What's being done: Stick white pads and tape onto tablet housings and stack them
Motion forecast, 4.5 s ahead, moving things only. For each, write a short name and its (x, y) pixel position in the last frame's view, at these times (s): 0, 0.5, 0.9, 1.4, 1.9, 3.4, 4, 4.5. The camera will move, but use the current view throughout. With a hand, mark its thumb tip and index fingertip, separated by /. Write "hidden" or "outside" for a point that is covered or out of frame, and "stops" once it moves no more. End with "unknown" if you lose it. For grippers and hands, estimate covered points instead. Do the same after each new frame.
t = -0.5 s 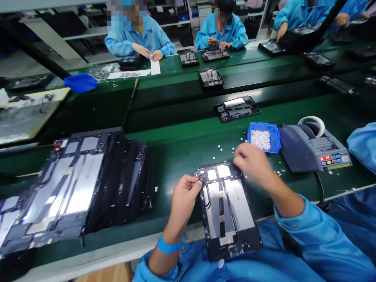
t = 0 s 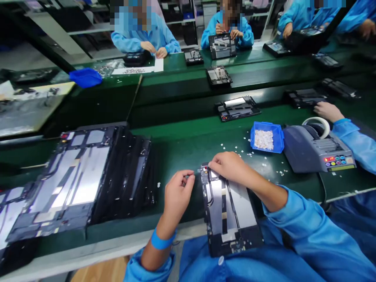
black tablet housing with silver panel: (230, 208) (231, 209) (231, 208) (231, 209) (231, 207) (223, 197) (229, 209) (229, 208)
small strip of black tape: hidden hidden hidden hidden hidden (324, 171) (267, 172) (220, 163)
left hand: (192, 176)/(193, 174) (198, 176)/(201, 174) (197, 176)/(202, 171) (200, 179)/(205, 171) (193, 171)/(202, 167) (201, 161)/(197, 159) (226, 173)/(223, 167) (197, 172)/(194, 169)
right hand: (210, 165)/(212, 171) (207, 166)/(211, 172) (205, 167)/(211, 170) (206, 164)/(213, 168) (211, 177)/(204, 175) (337, 174)/(326, 179) (270, 173)/(267, 176) (223, 168)/(217, 167)

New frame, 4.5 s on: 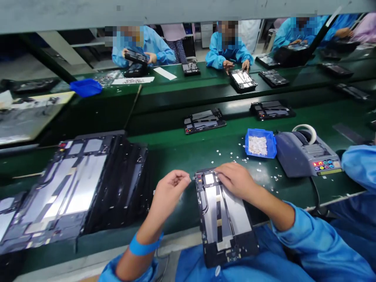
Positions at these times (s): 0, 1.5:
small strip of black tape: (215, 170) (201, 174)
left hand: (192, 179)/(190, 176) (201, 173)/(202, 178)

